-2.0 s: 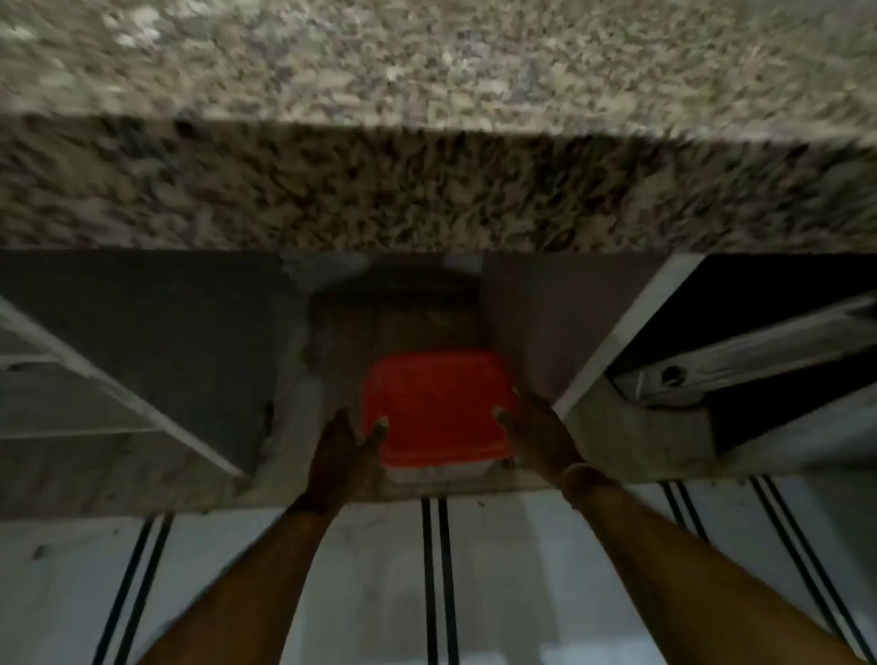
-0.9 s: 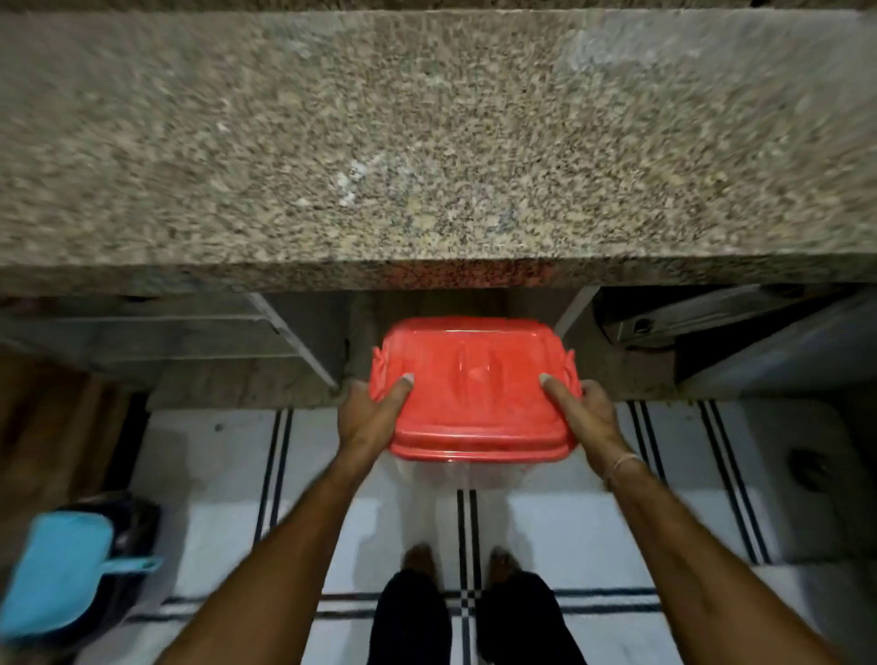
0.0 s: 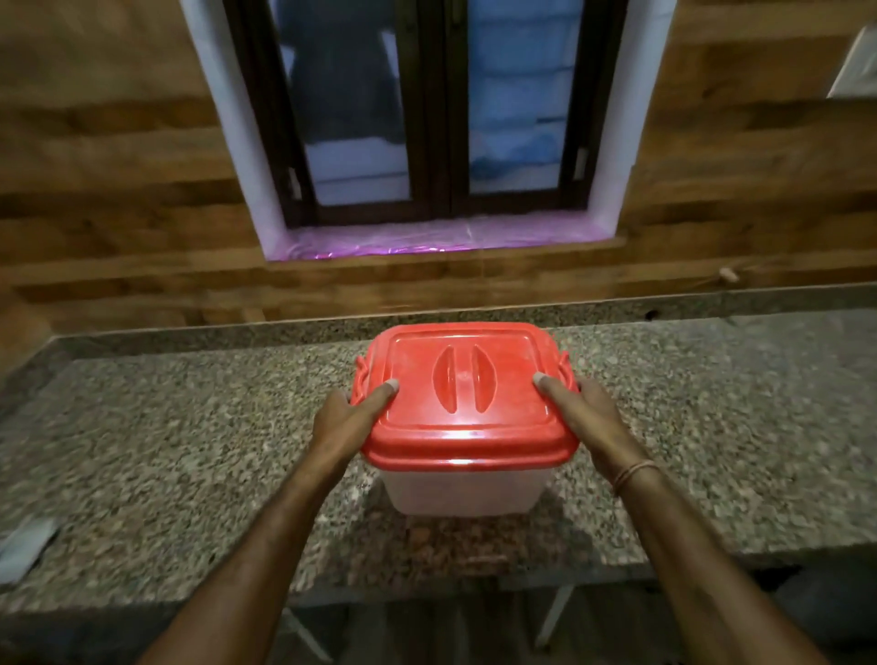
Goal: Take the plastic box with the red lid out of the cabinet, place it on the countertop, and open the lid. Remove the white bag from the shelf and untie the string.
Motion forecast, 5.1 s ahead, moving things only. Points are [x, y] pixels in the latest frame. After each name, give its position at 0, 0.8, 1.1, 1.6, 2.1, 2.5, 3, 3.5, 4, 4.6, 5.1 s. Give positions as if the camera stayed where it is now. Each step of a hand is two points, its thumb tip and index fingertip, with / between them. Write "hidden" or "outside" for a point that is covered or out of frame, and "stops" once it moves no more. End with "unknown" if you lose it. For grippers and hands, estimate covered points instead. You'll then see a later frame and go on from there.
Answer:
clear plastic box with red handles: [465, 473] [442, 421] [431, 415] [429, 396] stops
red plastic lid: [466, 388] [437, 378] [427, 375] [433, 370] [423, 363] [485, 330] [621, 374] [581, 427] [572, 424] stops
left hand: [394, 381]/[385, 406] [349, 366]/[365, 386] [363, 338]/[363, 344] [367, 336]/[359, 337] [360, 333]/[347, 329] [422, 294]/[408, 290] [538, 341]/[502, 317] [544, 342]/[502, 319] [545, 339]/[507, 314] [242, 330]/[194, 296] outside
right hand: [537, 376]/[537, 391] [499, 335]/[506, 347] [510, 328]/[505, 364] [507, 327]/[495, 334] [494, 316]/[499, 315] [537, 308]/[546, 309] [675, 351]/[678, 358] [631, 406]/[651, 406] [619, 370]/[634, 360] [306, 277]/[317, 267] outside

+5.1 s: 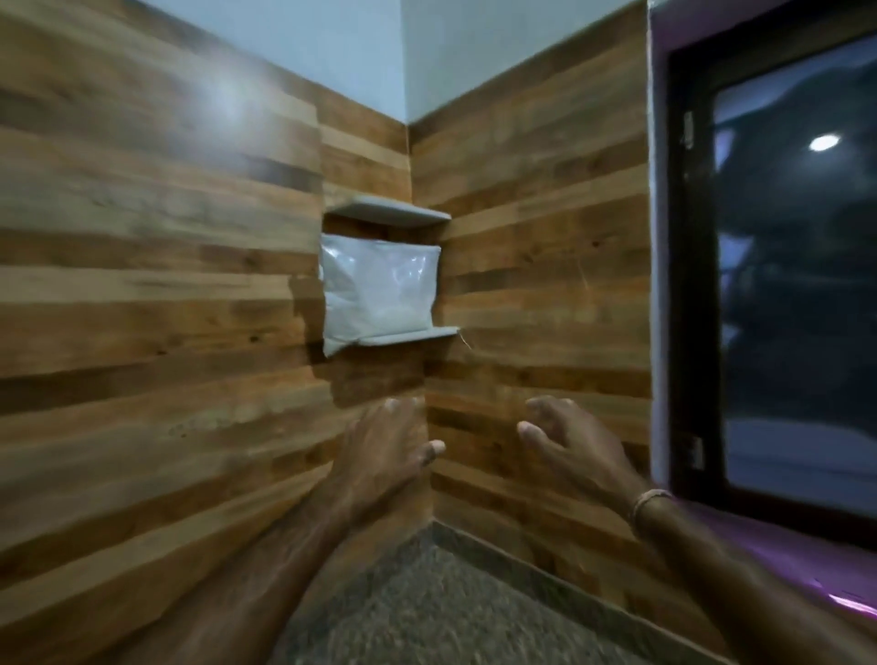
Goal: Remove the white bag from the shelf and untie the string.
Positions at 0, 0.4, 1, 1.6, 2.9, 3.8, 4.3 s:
white plastic bag: [378, 289] [378, 289] [372, 294] [389, 288] outside outside outside
left hand: [442, 437]/[419, 393] [370, 310]/[352, 281] [347, 236]/[340, 230] [345, 226]/[340, 223] outside outside outside
right hand: [520, 421]/[523, 402] [424, 313]/[434, 303] [393, 252]/[384, 232] [420, 239]/[418, 244] outside outside outside

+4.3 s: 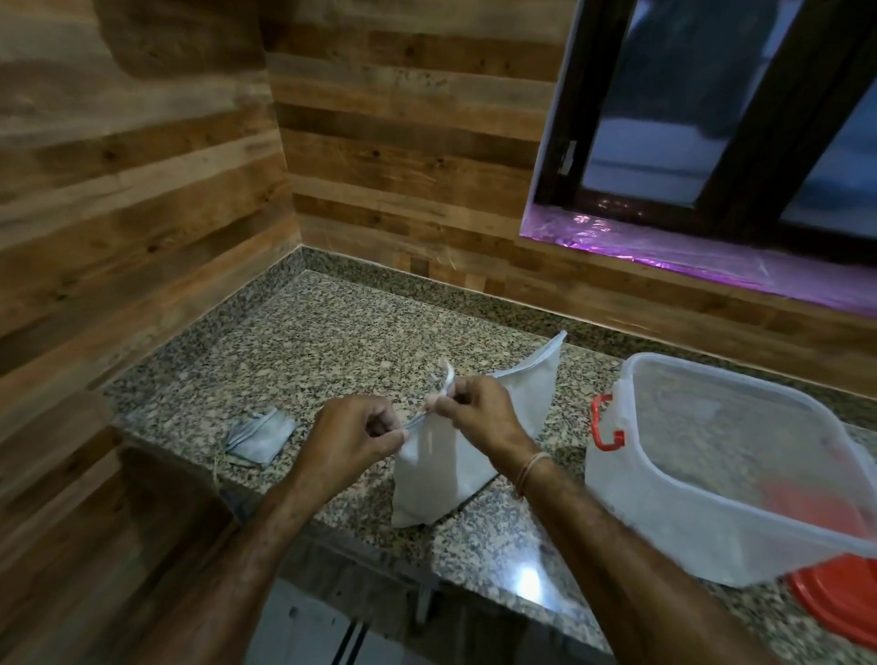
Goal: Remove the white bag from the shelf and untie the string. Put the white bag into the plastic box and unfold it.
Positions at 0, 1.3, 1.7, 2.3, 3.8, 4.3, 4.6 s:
white plastic bag: [463, 436] [446, 422] [442, 421] [443, 427] [435, 446] [431, 450] [427, 458]
left hand: [403, 437]/[397, 442] [396, 400]/[372, 404] [359, 437]/[326, 433] [339, 432]/[318, 466] [347, 473]/[349, 450] [361, 438]/[372, 463] [365, 463]/[371, 473]
right hand: [427, 399]/[445, 418] [536, 335]/[532, 346] [515, 363]/[519, 368] [534, 371]/[536, 388] [520, 407]/[507, 395] [492, 398]/[498, 419] [483, 433]/[470, 421]

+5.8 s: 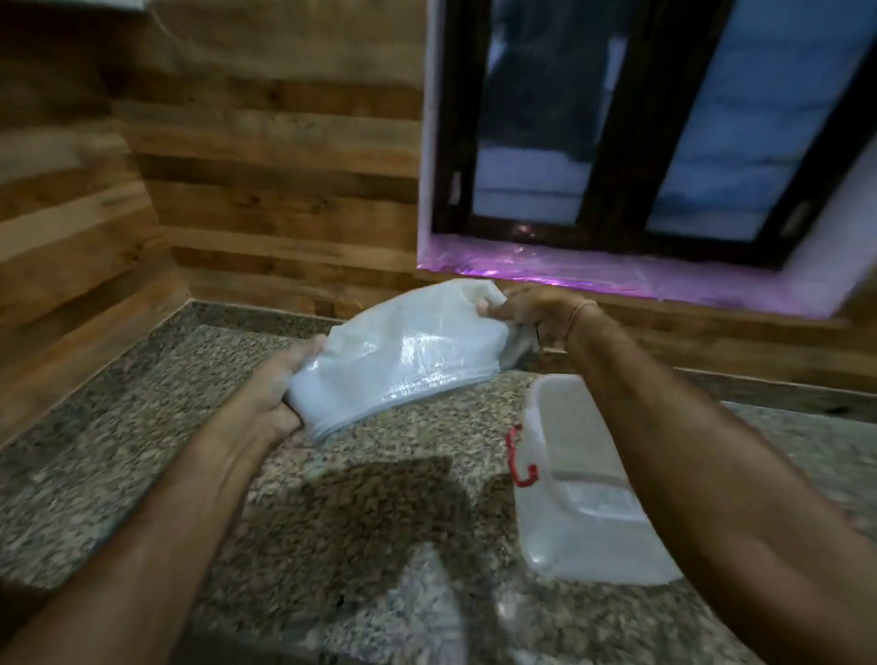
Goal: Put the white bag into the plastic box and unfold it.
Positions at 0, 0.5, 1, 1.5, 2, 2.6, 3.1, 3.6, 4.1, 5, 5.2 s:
white plastic bag: [408, 354] [625, 379] [634, 411] [642, 414] [626, 420] [640, 417] [628, 423] [655, 411] [643, 414] [668, 437] [686, 447]
left hand: [327, 342]/[342, 350] [552, 372]/[547, 372] [591, 425]/[557, 396] [635, 466]/[628, 423] [553, 355]/[552, 385] [580, 373]/[555, 373] [583, 386]/[574, 380] [575, 384]/[569, 376] [572, 378]/[547, 372] [576, 384]/[563, 384] [648, 385]/[620, 379]
right hand: [478, 310]/[484, 322] [689, 336]/[682, 346] [699, 381]/[685, 384] [717, 377]/[690, 383] [725, 375]/[694, 391] [732, 371]/[720, 400] [686, 365]/[678, 371] [733, 367]/[718, 359] [726, 344]/[713, 343] [743, 373]/[736, 369] [740, 369]/[744, 374]

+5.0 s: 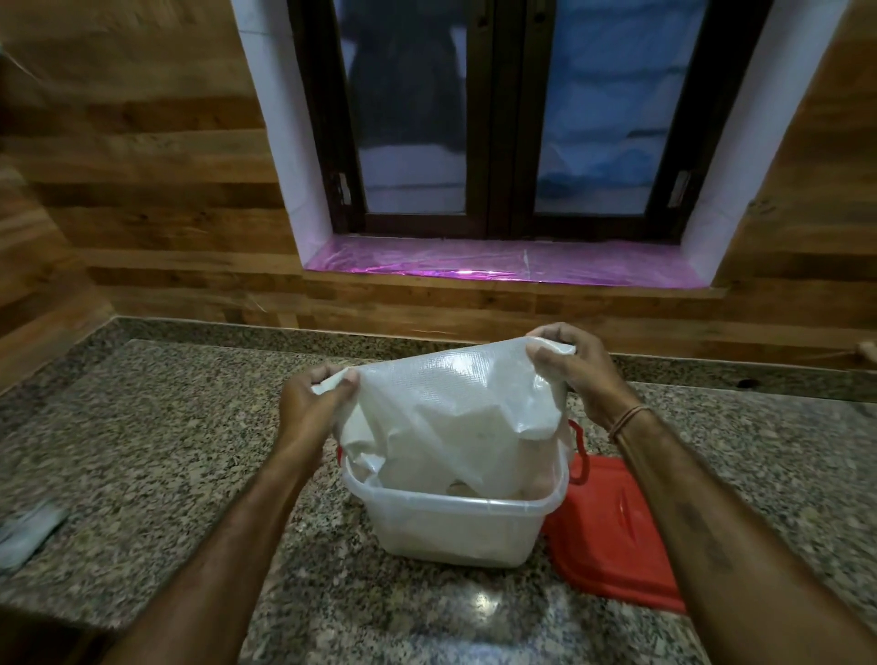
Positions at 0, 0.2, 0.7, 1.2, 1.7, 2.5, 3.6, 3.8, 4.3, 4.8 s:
left hand: [352, 371]/[351, 372] [412, 368]/[397, 364] [418, 351]/[411, 371] [463, 330]/[458, 322] [434, 340]/[427, 356] [417, 343]/[418, 359] [478, 317]/[481, 323] [447, 309]/[451, 317] [436, 321]/[432, 331] [427, 325]/[426, 336]
right hand: [531, 351]/[532, 347] [526, 347]/[530, 351] [542, 341]/[520, 331] [521, 342]/[521, 343] [522, 382]/[515, 376] [538, 374]/[537, 381] [485, 338]/[490, 347] [504, 362]/[499, 366] [504, 371]/[518, 378] [508, 388]/[513, 394]

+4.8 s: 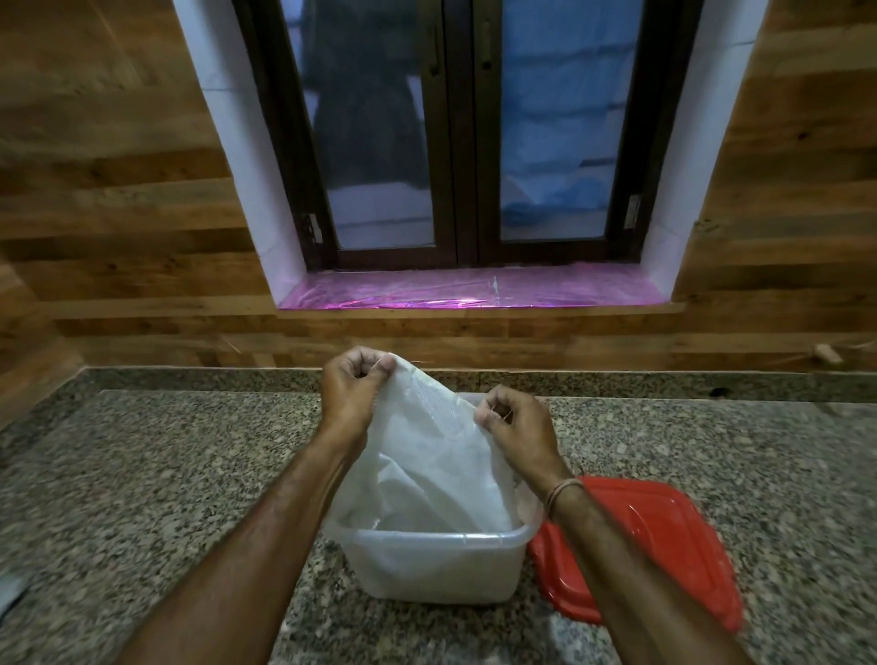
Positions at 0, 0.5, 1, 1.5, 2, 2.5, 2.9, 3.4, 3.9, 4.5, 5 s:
white plastic bag: [428, 459] [440, 443] [430, 430] [418, 444] [422, 431] [431, 421] [425, 418] [426, 433] [426, 440] [432, 432] [420, 425]
left hand: [394, 359]/[392, 370] [422, 379]/[411, 390] [394, 393]/[381, 396] [393, 388]/[372, 393] [356, 375]/[347, 381] [345, 460]/[341, 457] [341, 474]/[331, 480] [340, 401]/[348, 391] [385, 373]/[362, 381] [352, 383]/[349, 373] [326, 377]/[316, 378]
right hand: [479, 415]/[483, 421] [490, 369]/[492, 388] [486, 335]/[491, 340] [405, 369]/[417, 369] [378, 365]/[384, 357] [396, 339]/[406, 345] [402, 333]/[409, 343] [399, 341]/[414, 360] [404, 345]/[420, 360] [431, 367]/[448, 362] [521, 355]/[513, 352]

